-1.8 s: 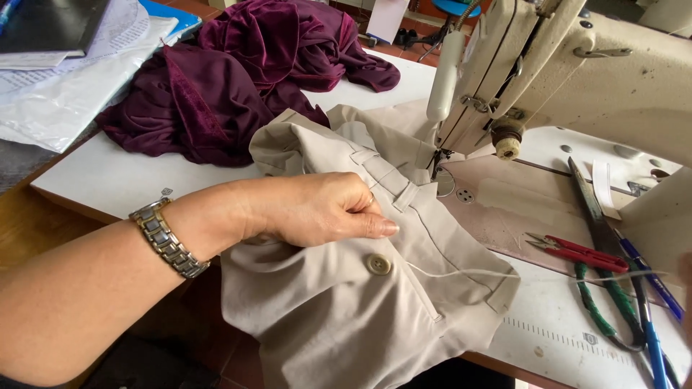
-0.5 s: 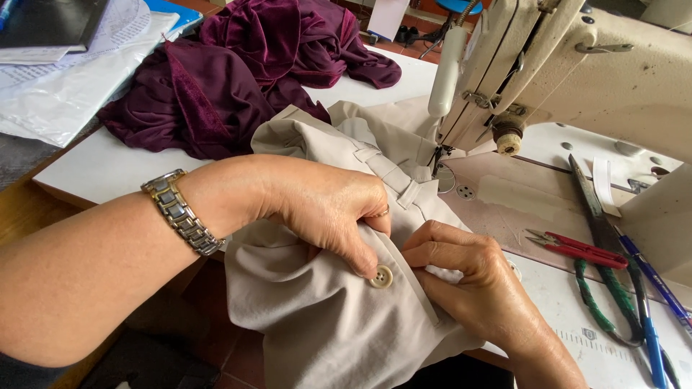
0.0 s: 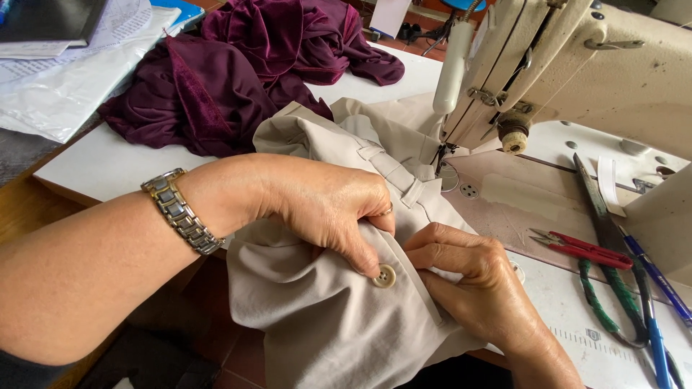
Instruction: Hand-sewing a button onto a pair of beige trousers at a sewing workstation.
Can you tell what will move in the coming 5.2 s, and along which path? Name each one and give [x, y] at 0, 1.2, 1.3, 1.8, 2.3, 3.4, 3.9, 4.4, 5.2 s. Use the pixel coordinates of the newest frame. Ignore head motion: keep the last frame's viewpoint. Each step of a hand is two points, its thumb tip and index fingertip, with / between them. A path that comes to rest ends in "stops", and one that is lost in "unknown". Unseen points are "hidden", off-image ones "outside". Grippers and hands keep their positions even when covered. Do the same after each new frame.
beige trousers: [359, 281] [356, 282] [358, 283] [453, 267] [442, 270] [453, 277] [436, 228] [447, 241] [469, 267]
beige four-hole button: [385, 277] [386, 276] [389, 275] [525, 243] [484, 245] [485, 255] [460, 257] [475, 255] [503, 251]
sewing needle with pale thread: [412, 267] [412, 268] [413, 261] [543, 233] [485, 251] outside outside outside [638, 227]
left hand: [384, 283]/[347, 260] [377, 278]/[354, 268] [374, 273]/[351, 261] [511, 249]/[495, 246] [474, 254]/[443, 245] [475, 261]/[432, 246] [452, 259]/[426, 255] unknown
right hand: [411, 271]/[392, 275] [386, 279]/[390, 280] [409, 268]/[400, 259] [559, 248]/[553, 219] [493, 267]/[482, 255] outside outside outside outside/[661, 233]

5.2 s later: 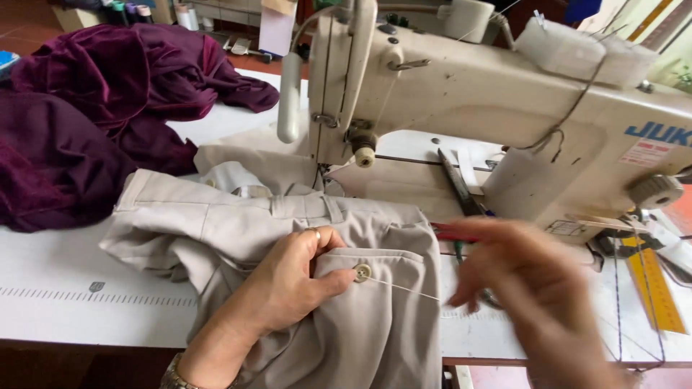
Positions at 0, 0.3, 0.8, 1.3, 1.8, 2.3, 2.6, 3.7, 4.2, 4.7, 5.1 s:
beige trousers: [335, 297] [315, 314] [311, 322] [309, 332] [307, 339] [321, 335] [318, 339] [310, 318] stops
beige four-hole button: [361, 272] [343, 284] [339, 290] [337, 291] [336, 291] hidden hidden [339, 294] stops
sewing needle with pale thread: [441, 229] [367, 294] [356, 300] [347, 301] [339, 293] [359, 292] [338, 298] [584, 178] [529, 201] [472, 224] [549, 184]
left hand: [351, 276]/[337, 274] [336, 287]/[325, 291] [330, 295]/[315, 296] [326, 301]/[315, 294] [327, 303]/[318, 302] [330, 310]/[343, 315] [332, 313]/[340, 317] [336, 275]/[295, 301] [336, 276]/[307, 308] [339, 280]/[313, 305] [340, 285]/[335, 305]
right hand: [482, 252]/[457, 230] [370, 299]/[382, 299] [365, 307]/[378, 310] [364, 320]/[359, 330] [346, 306]/[344, 316] [371, 287]/[376, 296] [344, 296]/[350, 299] [591, 179]/[591, 192] unknown

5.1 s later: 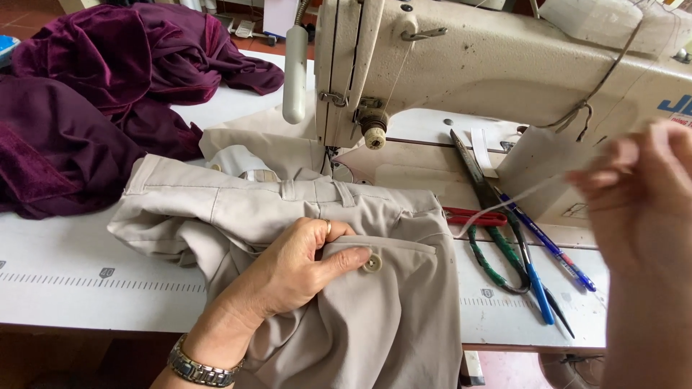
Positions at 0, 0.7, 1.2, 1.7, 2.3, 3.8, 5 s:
sewing needle with pale thread: [616, 146] [518, 187] [384, 237] [385, 242] [385, 244] [378, 251] [668, 233]
left hand: [373, 254]/[367, 273] [375, 262]/[354, 276] [371, 273]/[338, 280] [374, 271]/[327, 274] [370, 274]/[334, 278] [363, 272]/[357, 274] [371, 271]/[330, 274]
right hand: [644, 138]/[639, 146] [534, 175]/[557, 167] [394, 228]/[383, 236] [397, 237]/[388, 250] [398, 240]/[390, 254] [379, 257]/[374, 261] outside/[670, 248]

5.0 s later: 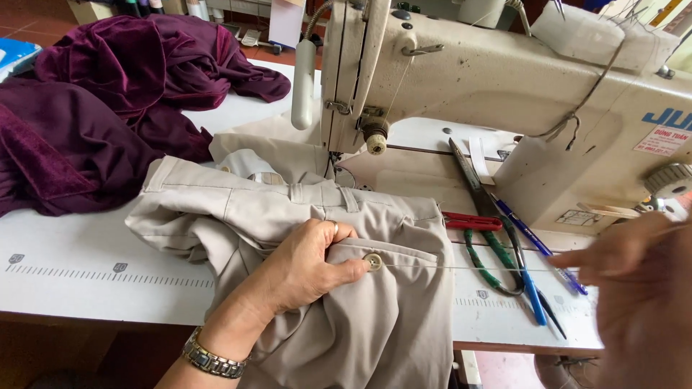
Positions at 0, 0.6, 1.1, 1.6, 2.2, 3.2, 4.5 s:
beige trousers: [341, 292] [340, 291] [339, 293] [339, 302] [342, 317] [354, 319] [354, 314]
sewing needle with pale thread: [638, 232] [553, 240] [491, 245] [388, 278] [382, 275] [396, 277] [382, 258]
left hand: [368, 266]/[331, 267] [363, 270]/[344, 272] [365, 268]/[343, 278] [367, 272]/[343, 275] [366, 270]/[351, 264] [369, 282]/[374, 280] [372, 288]/[377, 288]

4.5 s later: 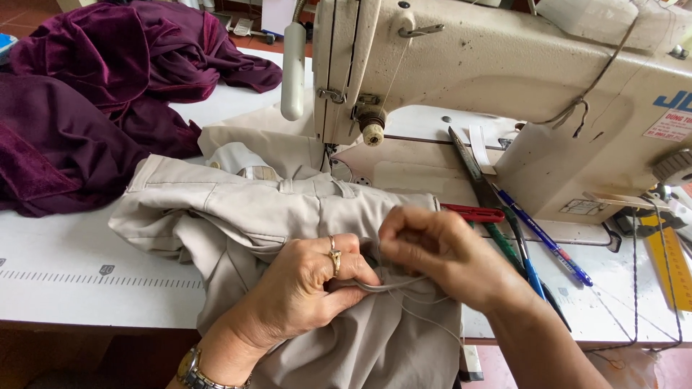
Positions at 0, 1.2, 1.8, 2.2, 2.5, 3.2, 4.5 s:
beige trousers: [351, 313] [345, 307] [343, 288] stops
sewing needle with pale thread: [381, 254] [424, 195] [620, 164] [562, 178] [512, 189] [390, 243] [390, 251]
left hand: [370, 286]/[375, 286] [378, 285]/[377, 279] [371, 242]/[332, 267] [372, 241]/[334, 269] [382, 270]/[327, 269] [372, 258]/[348, 272] [369, 262]/[362, 272]
right hand: [380, 250]/[386, 255] [429, 193]/[432, 200] [621, 164]/[623, 175] unknown

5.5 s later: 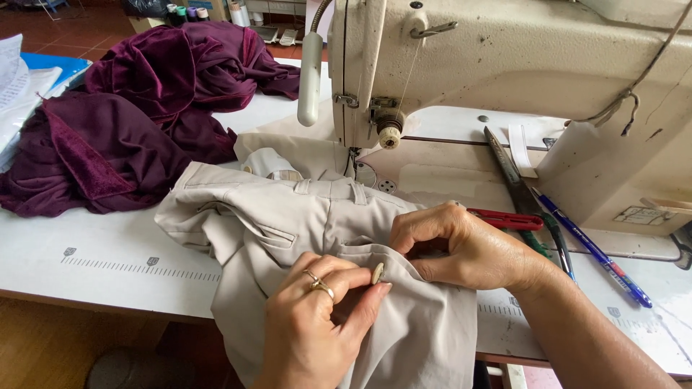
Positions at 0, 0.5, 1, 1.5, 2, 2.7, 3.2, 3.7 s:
beige trousers: [341, 254] [339, 251] [341, 247] [355, 297] [356, 302] [353, 296] [360, 293] [353, 271]
beige four-hole button: [377, 272] [377, 268] [384, 275] [386, 280] [393, 284] [392, 274] [398, 279] [394, 254]
sewing needle with pale thread: [402, 257] [407, 258] [385, 278] [394, 278] [403, 280] [413, 272] [666, 222] outside
left hand: [387, 281]/[374, 278] [381, 276]/[369, 287] [383, 276]/[370, 292] [367, 266]/[375, 240] [393, 289]/[362, 288] [391, 278]/[374, 284] [384, 271]/[376, 282] [381, 247]/[369, 251]
right hand: [393, 268]/[388, 273] [402, 265]/[398, 268] [396, 273]/[386, 263] [397, 277]/[399, 276] [404, 281]/[412, 286] [423, 275]/[426, 276] [673, 226]/[660, 219] outside

